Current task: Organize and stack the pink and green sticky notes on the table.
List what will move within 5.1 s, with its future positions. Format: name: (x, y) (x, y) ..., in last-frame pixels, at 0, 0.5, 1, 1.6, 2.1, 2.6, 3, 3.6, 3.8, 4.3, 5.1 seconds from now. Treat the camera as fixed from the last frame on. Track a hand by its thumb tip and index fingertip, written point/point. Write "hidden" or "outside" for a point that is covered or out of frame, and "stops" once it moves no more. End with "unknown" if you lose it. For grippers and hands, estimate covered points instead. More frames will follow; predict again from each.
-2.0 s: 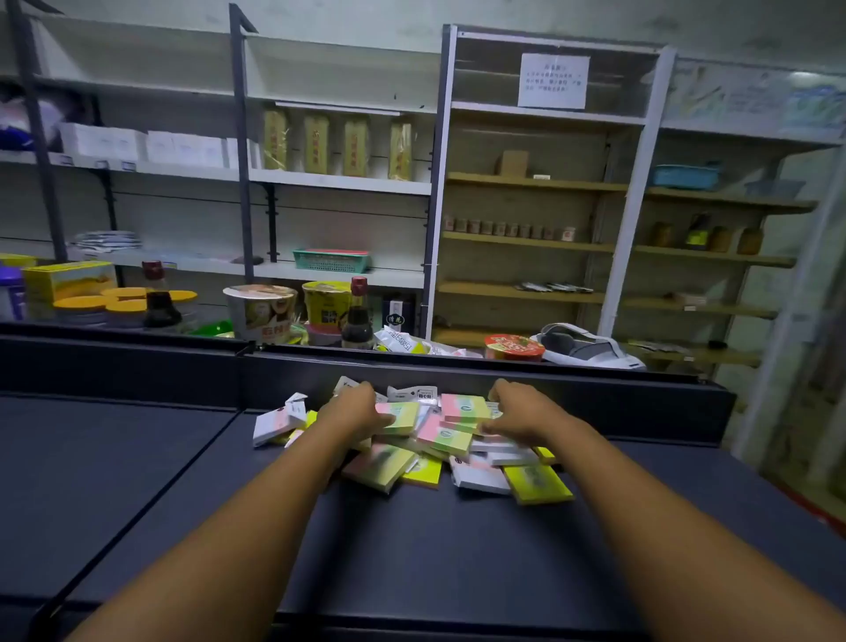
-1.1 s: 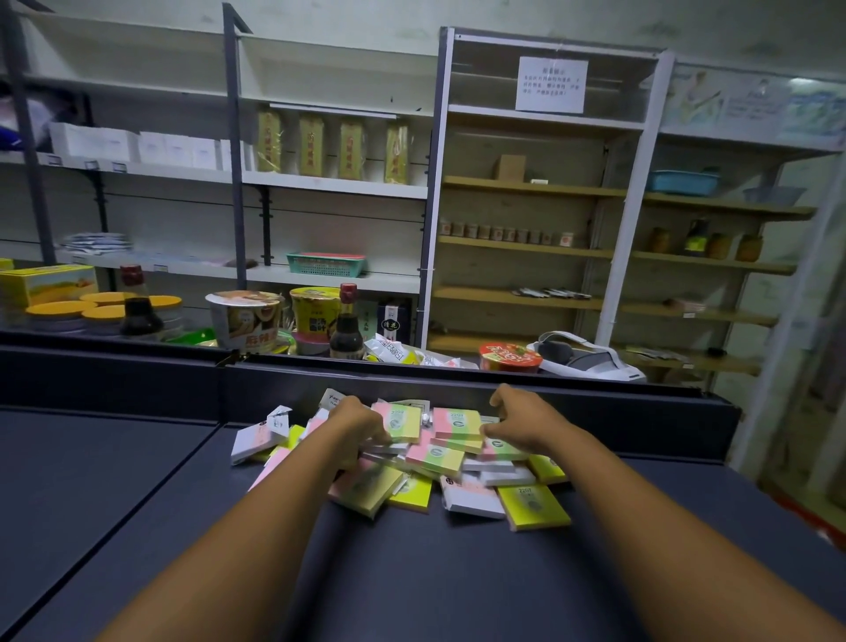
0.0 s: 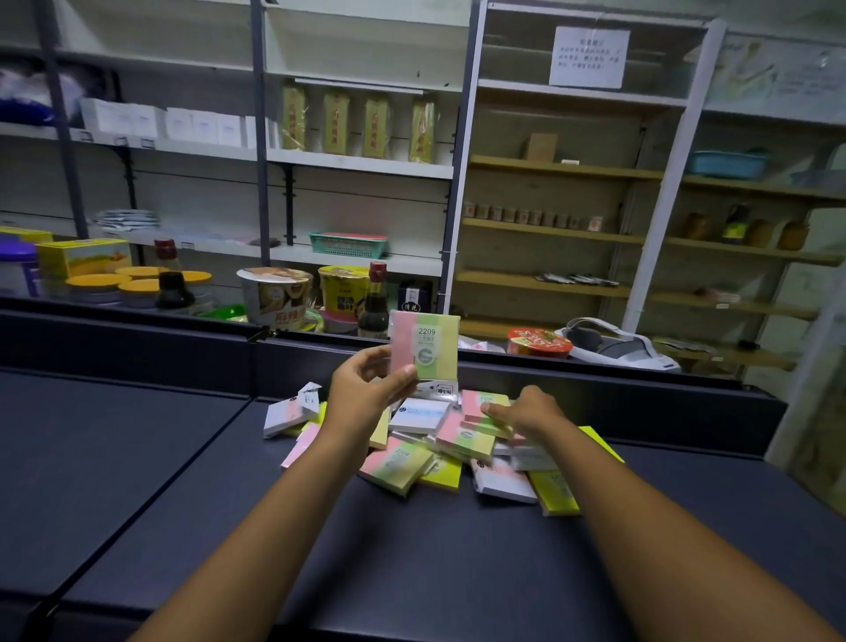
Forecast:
pink and green sticky note pack: (424, 345) (411, 351) (392, 399) (186, 547) outside outside outside outside outside outside outside
pink and green sticky note pack: (485, 406) (497, 402) (525, 423) (472, 520) (48, 524) outside outside outside outside outside outside
left hand: (413, 369)/(400, 351) (398, 375)/(385, 357) (377, 438)/(343, 419) (146, 631)/(114, 582) outside outside outside outside outside outside outside
right hand: (480, 404)/(509, 419) (498, 407)/(508, 409) (551, 460)/(559, 426) (507, 573)/(542, 504) (86, 587)/(105, 513) outside outside outside outside outside outside

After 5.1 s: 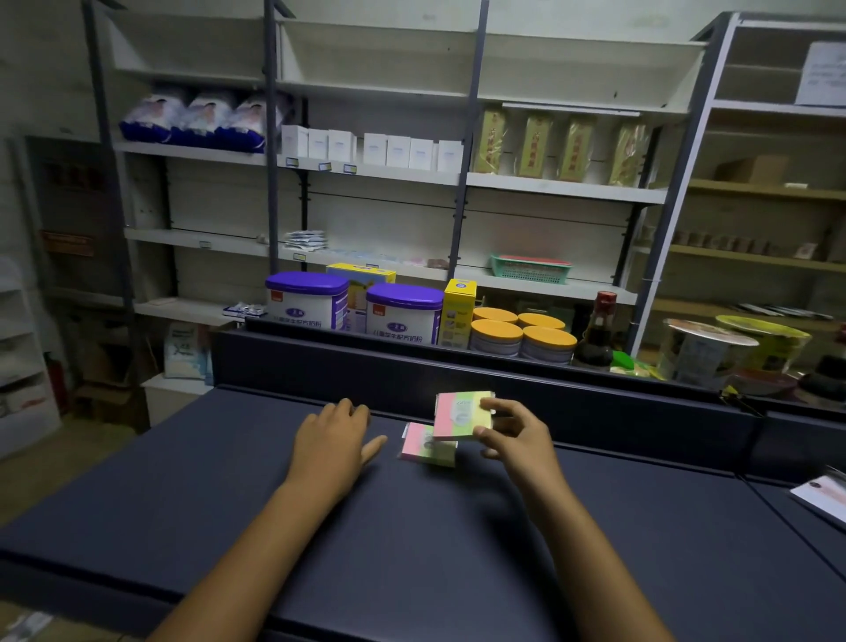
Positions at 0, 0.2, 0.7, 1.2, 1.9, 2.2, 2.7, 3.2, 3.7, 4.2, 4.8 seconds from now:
pink and green sticky note pack: (464, 414) (439, 426) (429, 436) stops
left hand: (385, 428)/(366, 411) (382, 419)/(363, 404) (379, 415)/(362, 404) (435, 424)/(421, 411) outside/(811, 536) outside outside outside outside outside outside
right hand: (478, 431)/(479, 406) (452, 434)/(453, 415) (438, 445)/(442, 432) (486, 453)/(497, 418) outside outside outside outside outside outside outside

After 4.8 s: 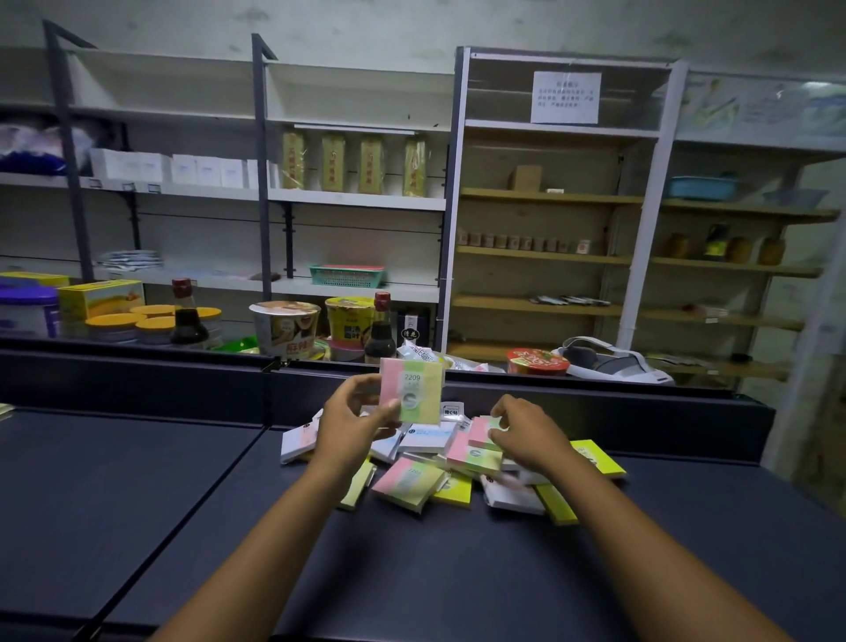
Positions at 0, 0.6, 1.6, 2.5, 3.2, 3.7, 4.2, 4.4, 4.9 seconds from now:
pink and green sticky note pack: (411, 390) (410, 386) (259, 446) outside outside outside outside outside outside
pink and green sticky note pack: (486, 432) (493, 432) (411, 445) outside outside outside outside outside outside
left hand: (396, 402)/(387, 383) (398, 395)/(387, 376) (223, 473)/(196, 440) outside outside outside outside outside outside
right hand: (492, 429)/(495, 413) (478, 436)/(516, 434) (429, 478)/(451, 413) outside outside outside outside outside outside

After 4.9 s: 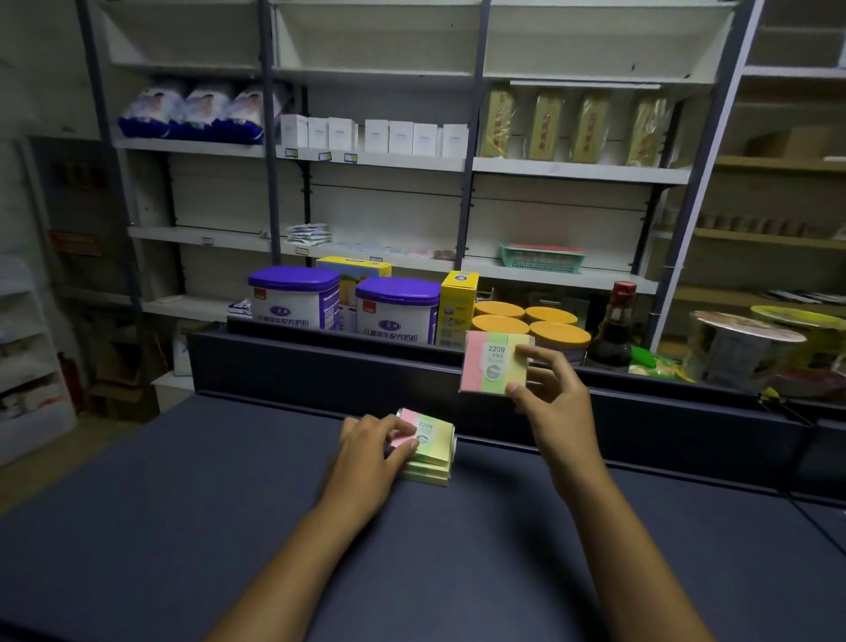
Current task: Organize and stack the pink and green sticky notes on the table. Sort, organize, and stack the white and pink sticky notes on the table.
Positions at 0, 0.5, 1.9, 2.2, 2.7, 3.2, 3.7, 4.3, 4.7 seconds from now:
pink and green sticky note pack: (496, 364) (473, 386) (415, 429) stops
left hand: (415, 437)/(413, 429) (379, 412)/(371, 402) (567, 436)/(554, 415) outside outside outside outside outside outside
right hand: (509, 381)/(518, 348) (484, 398)/(491, 372) (664, 500)/(669, 452) outside unknown

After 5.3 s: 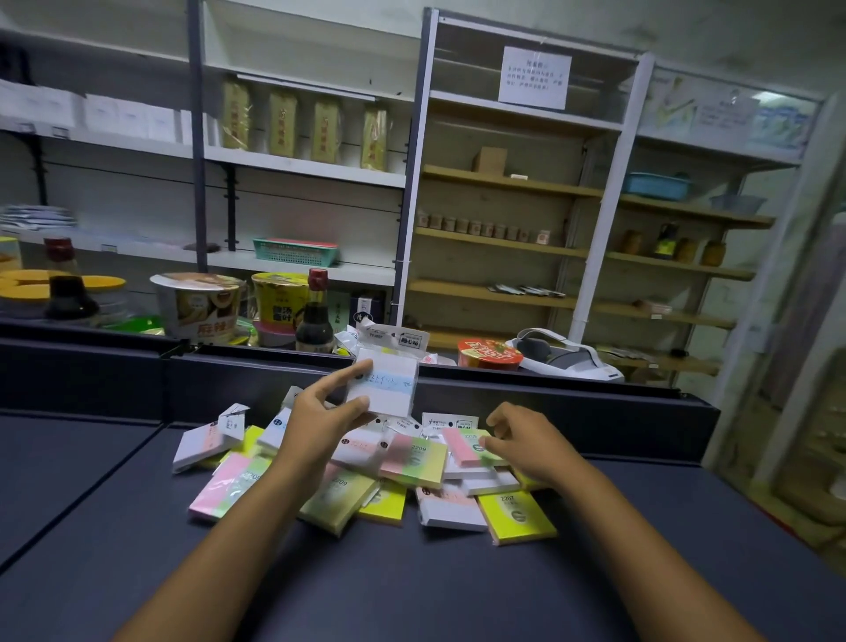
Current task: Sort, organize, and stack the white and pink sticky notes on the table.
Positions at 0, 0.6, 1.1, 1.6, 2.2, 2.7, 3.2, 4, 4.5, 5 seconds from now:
white sticky note pack with blue stripe: (386, 379) (377, 376) (359, 390) (45, 547) hidden hidden outside outside outside outside
pink and green sticky note pack: (473, 446) (471, 438) (483, 434) (329, 522) outside outside outside outside outside outside
left hand: (369, 402)/(373, 365) (365, 400)/(364, 362) (349, 420)/(346, 380) outside unknown
right hand: (477, 440)/(486, 422) (457, 452)/(488, 432) (503, 460)/(511, 440) (366, 558)/(386, 530) outside outside outside outside outside outside

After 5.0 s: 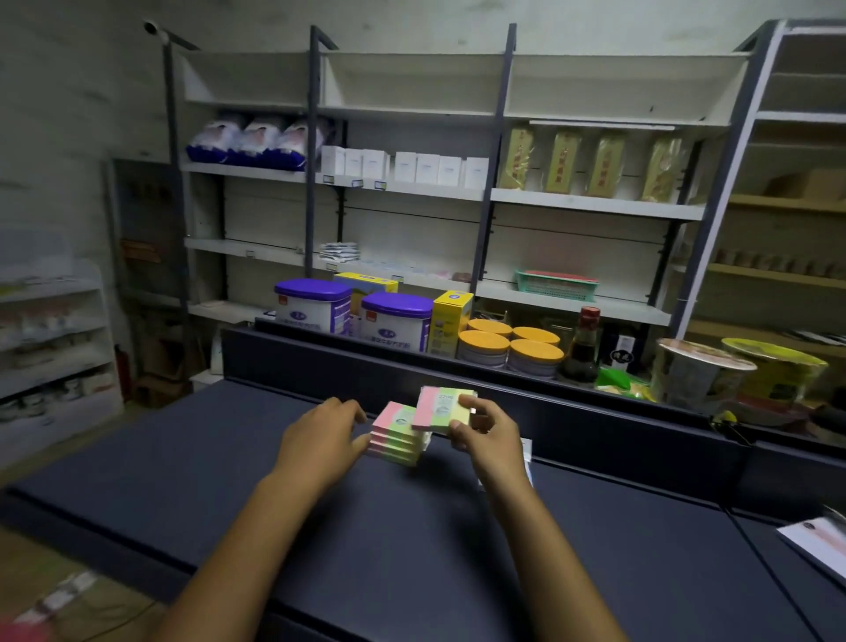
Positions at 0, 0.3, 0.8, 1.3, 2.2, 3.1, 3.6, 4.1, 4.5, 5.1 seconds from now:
pink and green sticky note pack: (444, 410) (407, 408) (391, 413) (412, 422) hidden hidden hidden hidden hidden hidden
left hand: (371, 429)/(365, 414) (343, 427)/(340, 412) (351, 435)/(350, 419) (543, 488)/(537, 462) outside outside outside outside outside outside
right hand: (453, 424)/(456, 400) (414, 414)/(422, 397) (405, 421)/(415, 410) (618, 521)/(623, 488) outside outside outside outside outside outside

